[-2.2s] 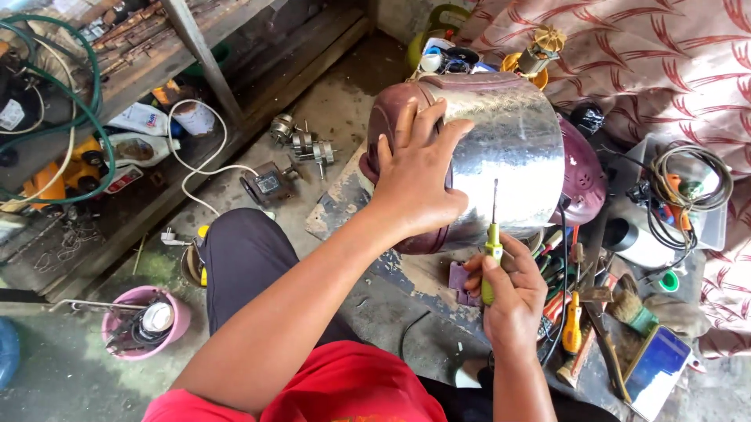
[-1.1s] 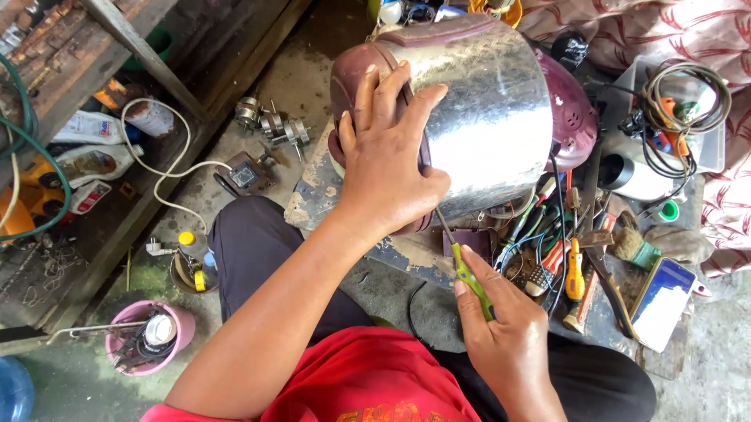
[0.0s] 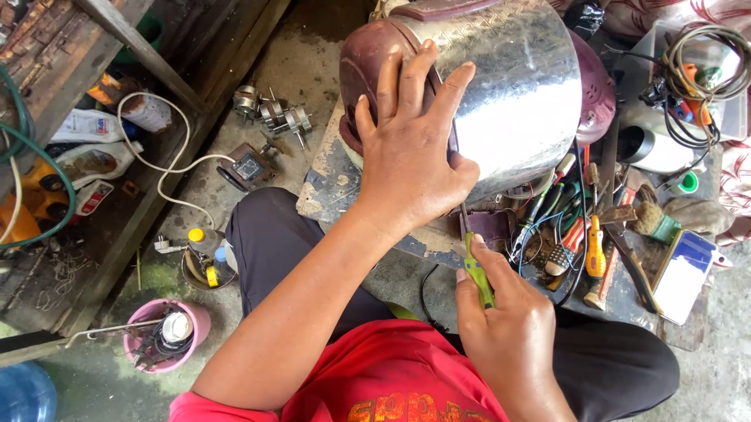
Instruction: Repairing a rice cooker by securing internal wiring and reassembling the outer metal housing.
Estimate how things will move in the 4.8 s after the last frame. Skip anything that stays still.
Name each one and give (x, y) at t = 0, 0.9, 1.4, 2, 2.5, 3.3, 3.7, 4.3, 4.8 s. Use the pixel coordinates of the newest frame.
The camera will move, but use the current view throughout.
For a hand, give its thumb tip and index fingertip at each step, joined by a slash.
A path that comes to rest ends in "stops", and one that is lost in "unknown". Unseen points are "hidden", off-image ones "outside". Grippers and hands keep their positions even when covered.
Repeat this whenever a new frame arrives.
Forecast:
steel rice cooker with maroon lid: (467, 103) (471, 102) (470, 103) (474, 108) (480, 105) (482, 111) (477, 112) (483, 111) (493, 110)
lime-green screwdriver: (472, 252) (493, 233) (508, 239) (480, 244) (478, 266) (459, 264) (459, 255) (454, 268) (445, 260)
right hand: (464, 276)/(473, 245) (507, 269)/(494, 225) (520, 274)/(494, 224) (495, 275)/(484, 241) (477, 288)/(477, 254) (462, 280)/(459, 258) (462, 277)/(466, 252) (450, 287)/(455, 263) (445, 278)/(445, 257)

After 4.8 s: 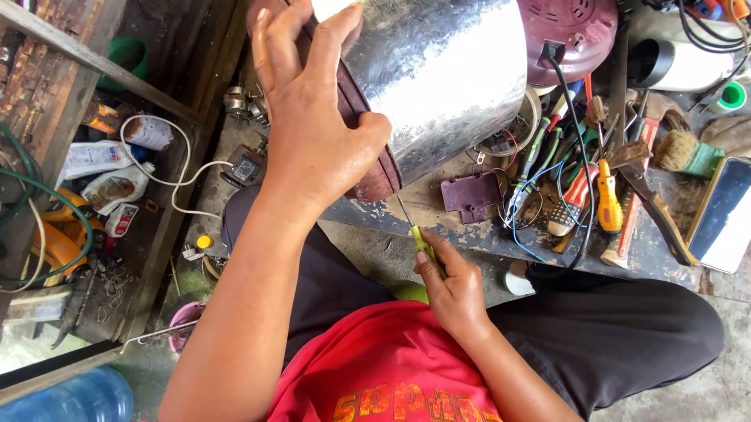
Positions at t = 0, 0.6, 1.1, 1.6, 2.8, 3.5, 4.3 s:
steel rice cooker with maroon lid: (399, 64) (399, 66) (402, 70) (399, 61) (408, 99) (401, 80) (382, 54)
lime-green screwdriver: (419, 238) (417, 232) (417, 233) (440, 236) (559, 154) (560, 130) (536, 109)
left hand: (366, 118)/(359, 22) (362, 122)/(361, 29) (364, 116)/(364, 32) (366, 115)/(358, 15) (409, 211)/(352, 132) (403, 183)/(345, 92) (381, 122)/(277, 21)
right hand: (420, 257)/(420, 233) (419, 252)/(420, 228) (416, 248)/(421, 228) (433, 252)/(444, 236) (543, 138)/(543, 143) (533, 116)/(537, 121) (512, 97)/(515, 104)

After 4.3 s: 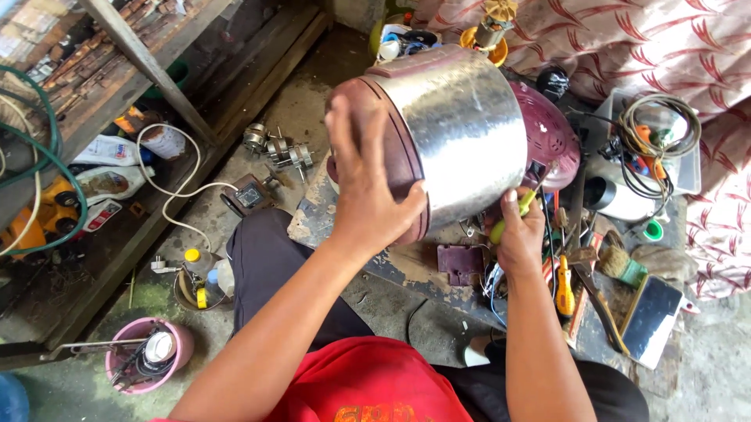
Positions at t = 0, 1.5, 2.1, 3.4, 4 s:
steel rice cooker with maroon lid: (429, 141) (441, 154) (443, 157) (438, 133) (437, 131)
lime-green screwdriver: (523, 205) (553, 150) (558, 163) (462, 265) (465, 256)
left hand: (425, 186)/(386, 107) (423, 169)/(412, 109) (427, 161)/(415, 134) (438, 163)/(415, 147) (434, 163)/(415, 146)
right hand: (508, 193)/(509, 198) (519, 147)/(531, 164) (524, 161)/(532, 173) (469, 294)/(471, 266) (463, 270)/(468, 263)

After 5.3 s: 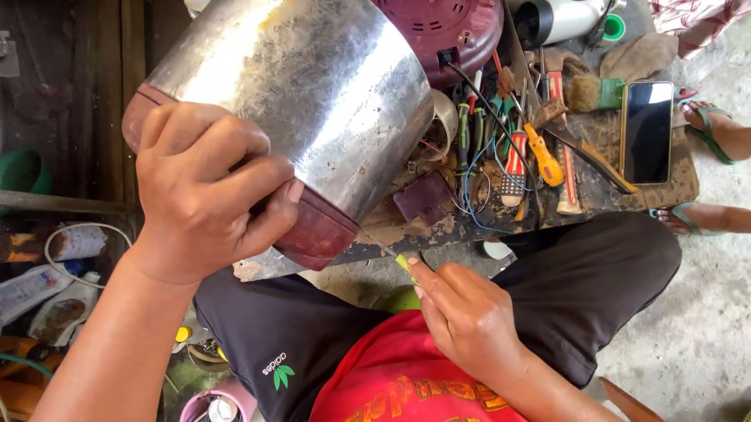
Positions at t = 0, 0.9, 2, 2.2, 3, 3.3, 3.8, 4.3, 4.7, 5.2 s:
steel rice cooker with maroon lid: (287, 117) (291, 112) (283, 120) (282, 122) (297, 125) (298, 125) (301, 123) (307, 139) (316, 135) (316, 139)
lime-green screwdriver: (406, 265) (409, 263) (404, 255) (403, 257) (407, 261) (404, 260) (406, 263) (490, 214) (485, 77) (493, 79)
left hand: (290, 169)/(283, 180) (291, 173)/(292, 174) (279, 164)/(279, 180) (281, 163)/(279, 178) (291, 168)/(278, 180) (290, 166)/(277, 177) (288, 160)/(270, 180) (332, 183)/(308, 205) (382, 239)/(358, 249) (393, 260)/(361, 267)
right hand: (427, 284)/(411, 261) (423, 285)/(411, 259) (434, 281)/(411, 256) (424, 286)/(409, 252) (425, 279)/(411, 260) (417, 280)/(407, 257) (413, 278)/(403, 254) (470, 224)/(483, 209) (457, 84)/(453, 60) (451, 86)/(456, 98)

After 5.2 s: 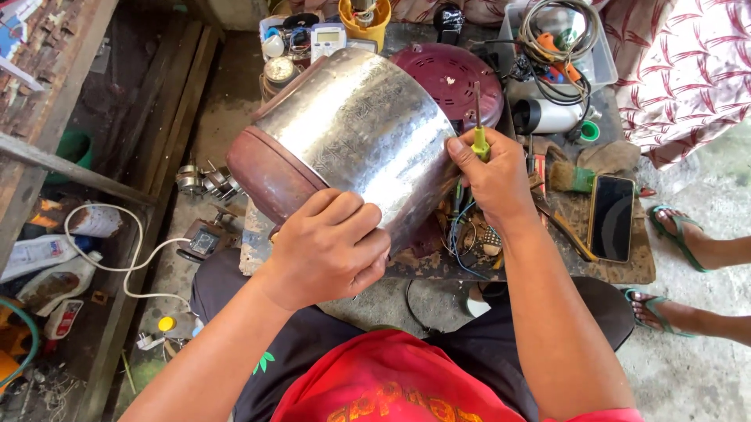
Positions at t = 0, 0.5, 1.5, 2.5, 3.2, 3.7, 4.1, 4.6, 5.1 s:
steel rice cooker with maroon lid: (346, 152) (345, 171) (355, 186) (338, 167) (301, 165) (295, 163) (289, 162) (304, 163) (337, 167)
lime-green screwdriver: (480, 141) (484, 146) (494, 187) (461, 170) (375, 197) (366, 191) (356, 182) (428, 144) (413, 73)
left hand: (385, 241)/(360, 247) (246, 142)/(260, 131) (211, 188)/(266, 162) (269, 192)/(271, 159) (265, 183)/(272, 175) (266, 188)/(273, 177) (275, 191)/(280, 173) (278, 186)/(286, 168) (285, 189)/(292, 173)
right hand: (449, 140)/(452, 150) (455, 143)/(457, 153) (471, 183)/(473, 184) (451, 177)/(451, 169) (406, 213)/(386, 188) (419, 206)/(374, 186) (403, 188)/(385, 196) (443, 165)/(440, 132) (390, 92)/(403, 101)

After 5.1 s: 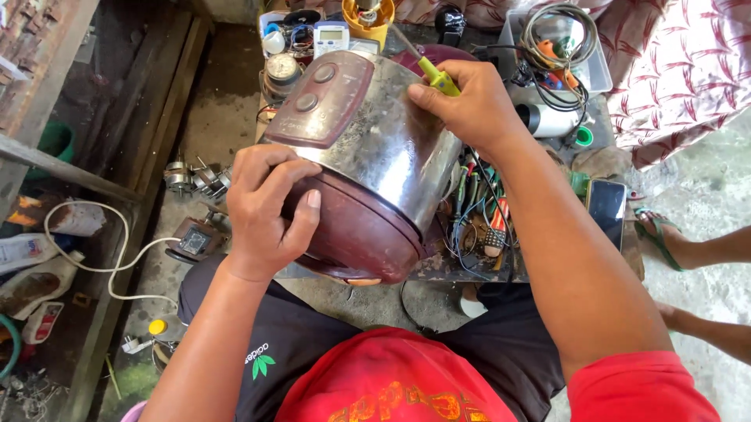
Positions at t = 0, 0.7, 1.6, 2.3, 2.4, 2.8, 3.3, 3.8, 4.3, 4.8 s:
steel rice cooker with maroon lid: (358, 166) (365, 189) (376, 200) (389, 201) (392, 201) (395, 202) (408, 208) (408, 217) (423, 222) (428, 223)
lime-green screwdriver: (433, 74) (486, 107) (518, 125) (534, 138) (536, 142) (529, 122) (517, 130) (535, 148) (552, 166) (557, 171)
left hand: (312, 188)/(317, 171) (373, 271)/(365, 230) (417, 322)/(394, 265) (421, 324)/(412, 278) (420, 323)/(416, 279) (431, 287)/(440, 280) (302, 267)/(272, 230) (311, 246)/(305, 229) (334, 258)/(322, 239) (341, 260)/(327, 242)
right hand: (410, 91)/(421, 101) (456, 123)/(465, 126) (492, 139)/(493, 144) (510, 150)/(512, 147) (513, 152)/(514, 149) (511, 139)/(508, 131) (504, 141)/(509, 154) (526, 159)/(528, 172) (549, 174)/(538, 175) (553, 176)/(543, 182)

